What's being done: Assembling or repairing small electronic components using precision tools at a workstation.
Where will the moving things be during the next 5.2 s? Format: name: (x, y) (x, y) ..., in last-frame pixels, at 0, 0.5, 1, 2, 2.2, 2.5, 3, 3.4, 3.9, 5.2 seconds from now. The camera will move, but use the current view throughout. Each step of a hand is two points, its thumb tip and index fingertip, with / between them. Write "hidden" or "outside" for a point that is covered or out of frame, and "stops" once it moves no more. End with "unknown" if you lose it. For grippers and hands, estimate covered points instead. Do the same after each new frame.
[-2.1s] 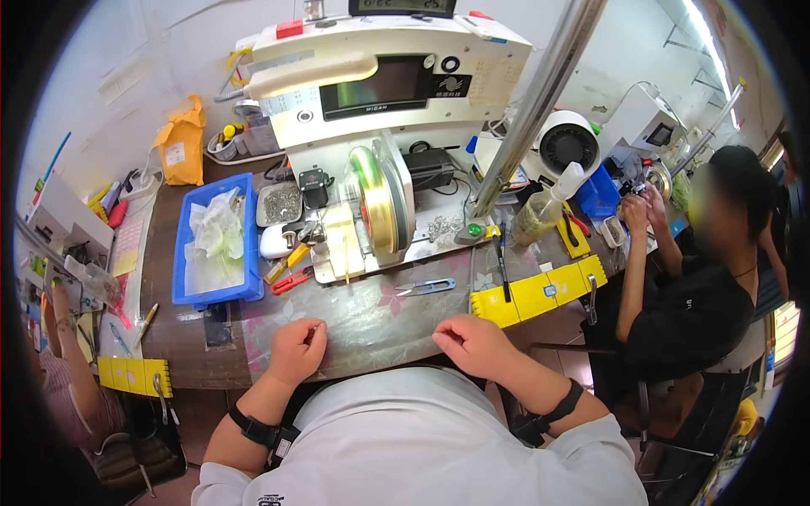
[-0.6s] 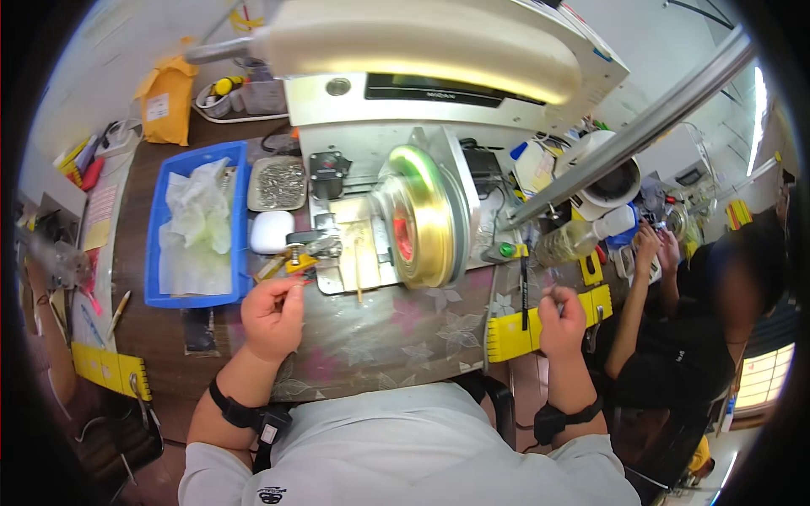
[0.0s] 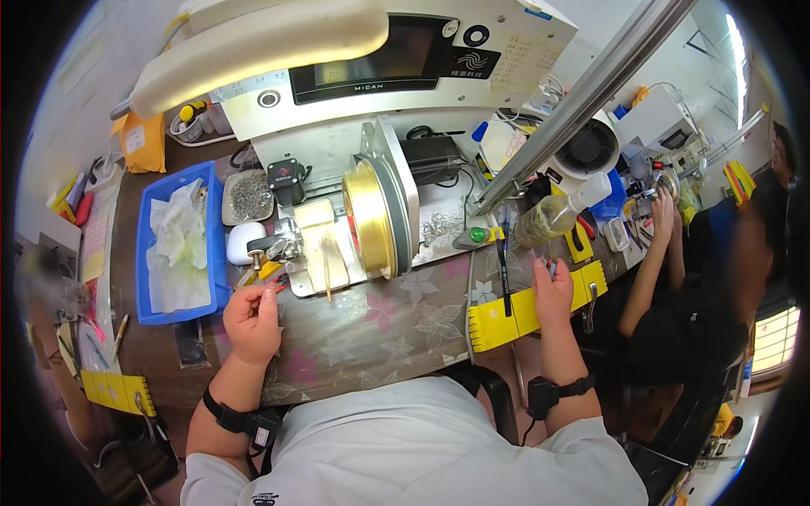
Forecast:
blue thread snips: (552, 268) (559, 266) (557, 265) (559, 263) (558, 264) (560, 264) (527, 285) (391, 355) (335, 308) (336, 302)
left hand: (270, 292)/(270, 290) (254, 282)/(252, 284) (266, 260)/(270, 244) (271, 259)/(276, 252) (270, 257)/(273, 237) (272, 259)/(277, 251) (254, 246)/(259, 241) (293, 233)/(298, 229) (284, 240)/(287, 232) (288, 255)/(289, 245)
right hand: (538, 260)/(539, 265) (547, 258)/(548, 265) (545, 257)/(545, 262) (546, 256)/(548, 262) (546, 256)/(547, 262) (546, 255)/(547, 261) (536, 278)/(520, 277) (394, 360)/(377, 346) (338, 276)/(317, 299) (339, 268)/(317, 291)

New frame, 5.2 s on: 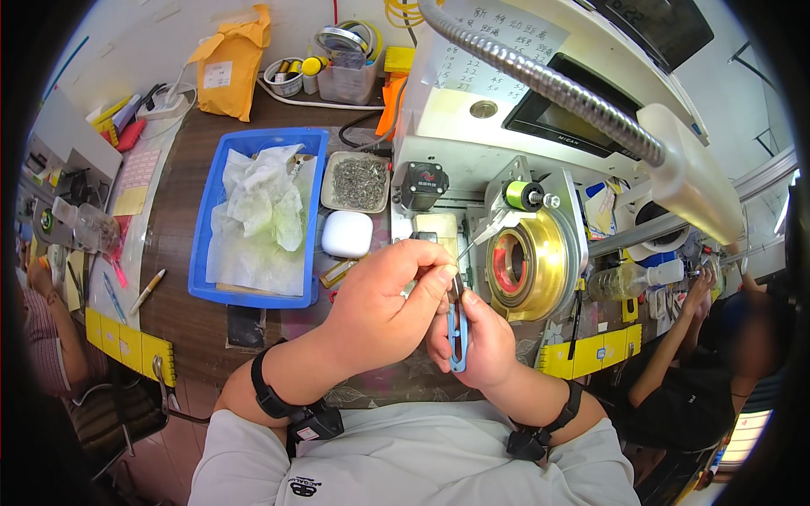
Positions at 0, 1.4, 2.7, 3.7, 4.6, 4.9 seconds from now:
blue thread snips: (457, 325) (510, 333) stops
small white glue bottle: (666, 273) (666, 273) (666, 273) (660, 269) (608, 330) (590, 337)
left hand: (438, 274)/(441, 264) (330, 268)/(319, 253) (440, 266)/(437, 255) (451, 318)/(448, 317) (452, 320)/(459, 323) (453, 325)/(460, 321)
right hand: (467, 292)/(437, 310) (440, 355)/(439, 349) (445, 254)/(441, 256) (668, 273)/(676, 276) (595, 340)/(613, 311) (574, 349)/(576, 324)

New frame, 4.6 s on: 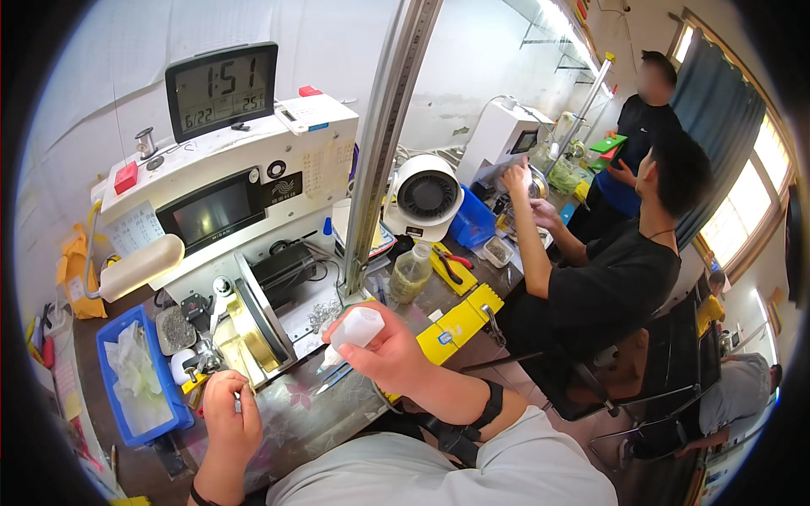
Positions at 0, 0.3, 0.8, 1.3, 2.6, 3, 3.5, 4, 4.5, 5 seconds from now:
small white glue bottle: (353, 334) (339, 346) (308, 367) (275, 397) (298, 398) (447, 273) (423, 239) (449, 251) stops
black pen-shaped tool: (387, 334) (387, 334) (387, 334) (387, 334) (387, 334) (387, 334) (387, 334) (387, 334) (387, 334) (400, 348)
left hand: (245, 390)/(243, 389) (243, 393)/(239, 388) (258, 387)/(255, 383) (261, 397)/(255, 392) (265, 396)/(258, 390) (255, 400)/(249, 395) (253, 399)/(249, 396) stops
right hand: (343, 349)/(340, 319) (326, 366)/(318, 347) (326, 374)/(319, 359) (316, 399)/(304, 365) (335, 396)/(324, 370) (444, 276)/(449, 262) (428, 240)/(451, 224) (427, 269)/(440, 254) (436, 300)/(449, 283) (405, 342)/(405, 336)

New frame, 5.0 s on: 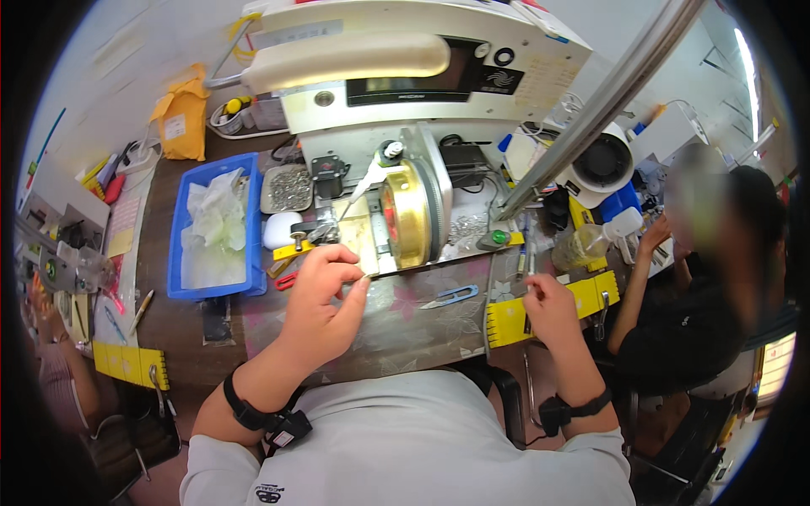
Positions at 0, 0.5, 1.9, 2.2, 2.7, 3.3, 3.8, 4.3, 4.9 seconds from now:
black pen-shaped tool: (529, 297) (557, 310) hidden (445, 275) (436, 265) (525, 303) (522, 287) (520, 270) (520, 270)
small thread-wrapped metal hook: (370, 276) hidden (382, 274) (382, 273) (388, 270) (381, 275) (378, 281) hidden hidden
left hand: (363, 286)/(361, 279) (369, 283)/(368, 275) (377, 287)/(372, 278) (377, 287)/(374, 279) (379, 289)/(380, 278) (373, 288)/(372, 281) (366, 290)/(369, 287) (355, 243)/(357, 233) (380, 277)/(380, 258)
right hand: (531, 293)/(532, 287) (551, 310)/(550, 308) unknown

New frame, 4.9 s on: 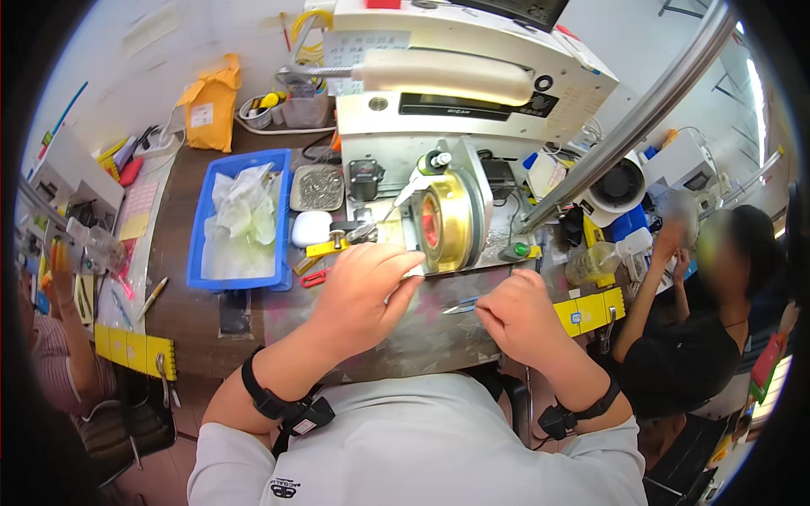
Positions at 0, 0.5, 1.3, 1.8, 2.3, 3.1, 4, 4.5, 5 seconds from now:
left hand: (413, 280)/(416, 262) (416, 308)/(414, 301) (422, 318)/(421, 310) (451, 333)/(454, 320) (443, 333)/(449, 325) (443, 345)/(445, 337) (432, 379)/(434, 370) (435, 379)/(447, 373) (414, 370)/(432, 361)
right hand: (482, 309)/(486, 306) (497, 280)/(496, 281) (481, 239)/(470, 242) (471, 333)/(476, 330) (465, 336)/(473, 328) (552, 220)/(548, 231) (648, 308)/(651, 297) unknown

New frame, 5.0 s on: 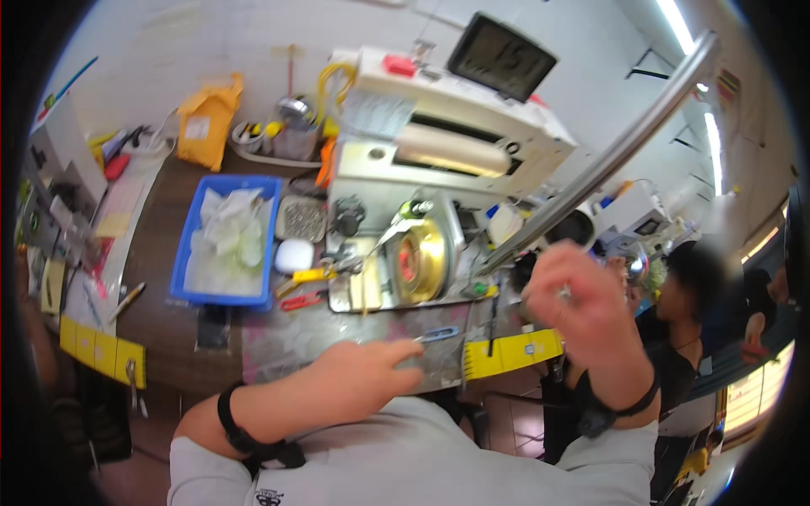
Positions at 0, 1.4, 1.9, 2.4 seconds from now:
left hand: (393, 385)/(409, 377) (395, 339)/(398, 333) (424, 398)/(430, 392) (432, 402)/(437, 397)
right hand: (539, 291)/(541, 284) (501, 350)/(503, 345) (465, 424)/(466, 405) (450, 410)/(449, 403)

